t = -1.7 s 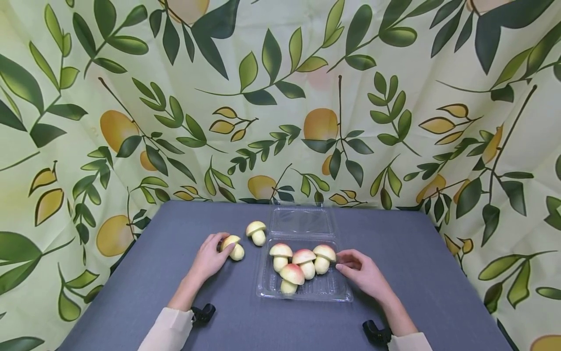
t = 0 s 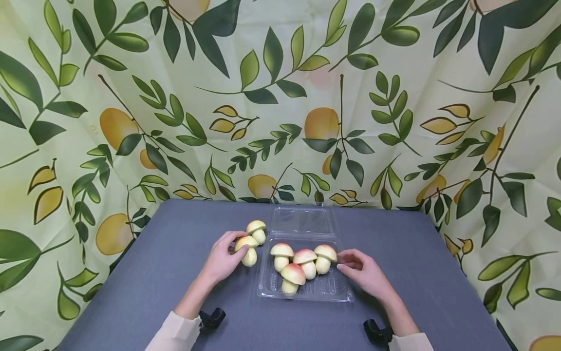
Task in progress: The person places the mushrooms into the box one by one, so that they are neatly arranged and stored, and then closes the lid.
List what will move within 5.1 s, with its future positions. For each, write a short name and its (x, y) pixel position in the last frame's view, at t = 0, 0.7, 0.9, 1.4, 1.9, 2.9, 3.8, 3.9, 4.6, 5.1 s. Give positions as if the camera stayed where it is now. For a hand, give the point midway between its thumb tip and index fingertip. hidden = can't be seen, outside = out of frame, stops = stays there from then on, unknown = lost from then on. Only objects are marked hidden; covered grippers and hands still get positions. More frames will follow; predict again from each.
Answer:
toy mushroom with red-tipped yellow cap: (247, 251) (264, 254) (271, 255) (287, 255) (306, 265) (333, 280) stops
left hand: (249, 243) (268, 247) (275, 249) (292, 250) (313, 261) (339, 279) (326, 274) (322, 270) (294, 248) (274, 236)

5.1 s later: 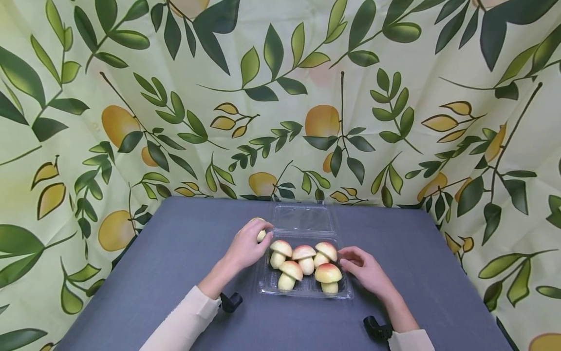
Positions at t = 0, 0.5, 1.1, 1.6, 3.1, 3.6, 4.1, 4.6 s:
toy mushroom with red-tipped yellow cap: (260, 231) (260, 231) (258, 229) (258, 228) (260, 233) (268, 236) (281, 241) (296, 254)
left hand: (274, 233) (260, 222) (256, 222) (258, 223) (262, 226) (272, 230) (284, 236) (301, 249)

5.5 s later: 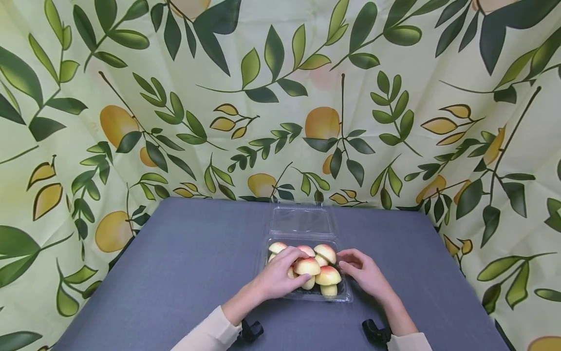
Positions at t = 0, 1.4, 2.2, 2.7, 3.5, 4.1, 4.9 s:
left hand: (314, 271) (290, 266) (265, 234) (266, 232) (269, 229) (269, 214) (262, 216)
right hand: (341, 262) (341, 260) (346, 238) (340, 232) (341, 232) (346, 221) (353, 220)

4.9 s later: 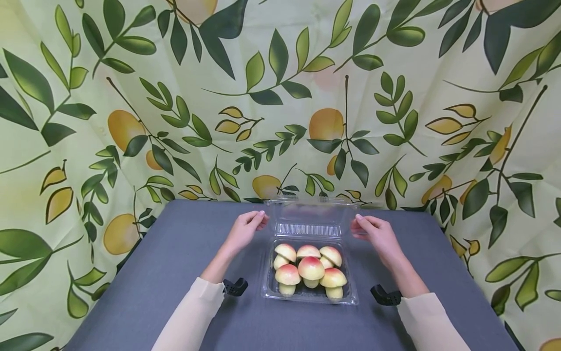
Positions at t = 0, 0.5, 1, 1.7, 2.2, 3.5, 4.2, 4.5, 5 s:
toy mushroom with red-tipped yellow cap: (333, 282) (333, 282) (333, 282) (333, 282) (332, 275) (329, 268) (329, 263) stops
toy mushroom with red-tipped yellow cap: (311, 271) (311, 271) (311, 271) (311, 271) (308, 273) (305, 267) (306, 263) stops
clear plastic clamshell box: (310, 263) (310, 266) (311, 266) (309, 267) (308, 262) (306, 255) (306, 251) stops
left hand: (268, 218) (268, 233) (270, 248) (272, 254) (272, 249) (276, 261) (277, 258) stops
right hand: (358, 221) (359, 236) (354, 250) (351, 259) (349, 254) (348, 249) (349, 261) stops

